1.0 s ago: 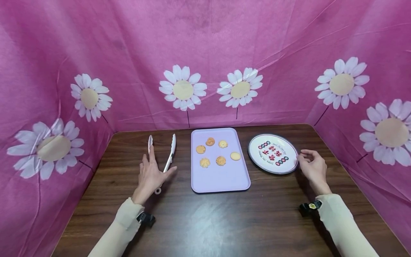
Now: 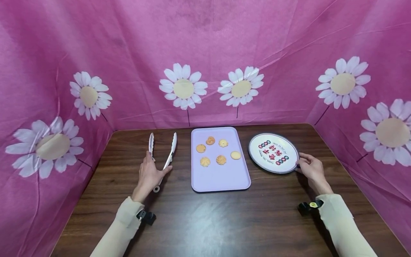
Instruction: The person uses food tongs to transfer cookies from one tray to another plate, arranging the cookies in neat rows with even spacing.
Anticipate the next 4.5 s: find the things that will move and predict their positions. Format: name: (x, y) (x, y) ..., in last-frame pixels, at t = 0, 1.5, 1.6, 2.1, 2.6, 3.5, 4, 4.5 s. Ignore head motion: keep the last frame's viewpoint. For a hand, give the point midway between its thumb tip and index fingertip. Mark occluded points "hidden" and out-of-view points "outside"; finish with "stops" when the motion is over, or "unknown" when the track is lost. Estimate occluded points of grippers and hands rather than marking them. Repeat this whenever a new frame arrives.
white food tongs: (162, 156) (169, 151) (171, 151) (183, 155) (194, 161) (204, 165) stops
left hand: (162, 160) (166, 155) (168, 155) (179, 160) (191, 166) (202, 167) stops
right hand: (305, 159) (301, 161) (301, 161) (297, 162) stops

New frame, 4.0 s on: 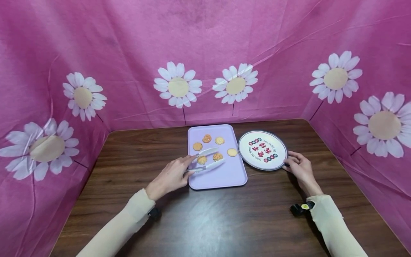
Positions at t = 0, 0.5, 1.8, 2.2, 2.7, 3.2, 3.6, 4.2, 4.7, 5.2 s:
white food tongs: (200, 163) (200, 162) (203, 157) (210, 150) (225, 143) (242, 143) (244, 141) (246, 141) (247, 144) (244, 146)
golden ridged cookie: (218, 156) (218, 156) (222, 153) (228, 148) (243, 141) (257, 141) (259, 141) (261, 141) (261, 146) (261, 146)
left hand: (198, 166) (198, 164) (201, 158) (207, 153) (224, 145) (239, 146) (243, 146) (246, 143) (248, 145) (244, 148)

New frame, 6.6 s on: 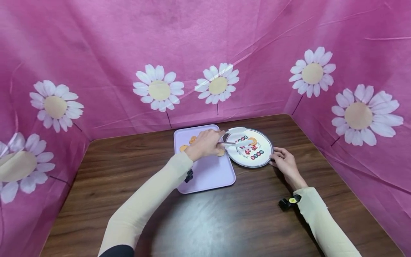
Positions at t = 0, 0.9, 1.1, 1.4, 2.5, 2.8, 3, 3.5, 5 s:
white food tongs: (231, 139) (192, 143) (183, 149) (176, 155) (170, 165) (170, 165) (170, 165) (176, 160) (221, 139)
pale yellow ridged cookie: hidden (189, 163) (189, 163) (189, 163) (189, 163) (189, 162) (189, 162) (195, 158) (237, 139)
left hand: (227, 142) (187, 145) (180, 150) (172, 156) (164, 166) (163, 168) (164, 167) (170, 161) (217, 141)

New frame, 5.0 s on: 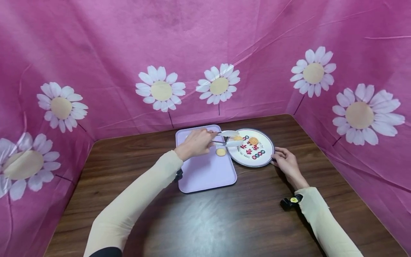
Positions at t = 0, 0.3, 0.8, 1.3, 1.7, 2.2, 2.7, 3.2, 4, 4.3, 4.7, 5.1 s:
white food tongs: (222, 138) (227, 140) (228, 141) (228, 140) (224, 139) (209, 137) (194, 137) (182, 142) (170, 150) stops
left hand: (218, 141) (222, 143) (224, 146) (225, 145) (220, 141) (207, 138) (191, 139) (177, 143) (164, 154) (162, 155) (163, 155) (166, 153)

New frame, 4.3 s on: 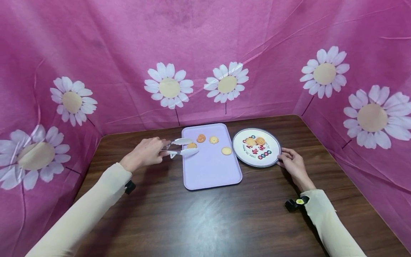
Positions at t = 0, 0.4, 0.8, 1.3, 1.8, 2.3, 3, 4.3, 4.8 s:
white food tongs: (175, 148) (175, 148) (177, 148) (189, 144) (206, 138) (219, 138) (228, 140) stops
golden speckled cookie: (192, 146) (193, 145) (195, 144) (207, 141) (223, 136) (236, 138) (242, 141) stops
left hand: (168, 152) (169, 152) (173, 150) (185, 146) (203, 140) (216, 140) (223, 142) stops

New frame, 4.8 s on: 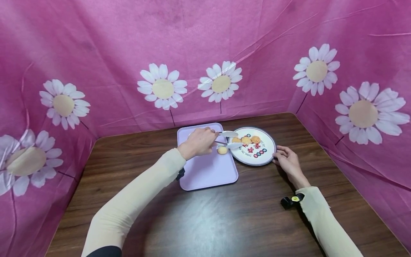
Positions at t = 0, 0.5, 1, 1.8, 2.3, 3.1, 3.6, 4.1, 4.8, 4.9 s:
white food tongs: (222, 138) (214, 134) (189, 131) (180, 141) stops
left hand: (219, 142) (211, 135) (188, 132) (175, 144) stops

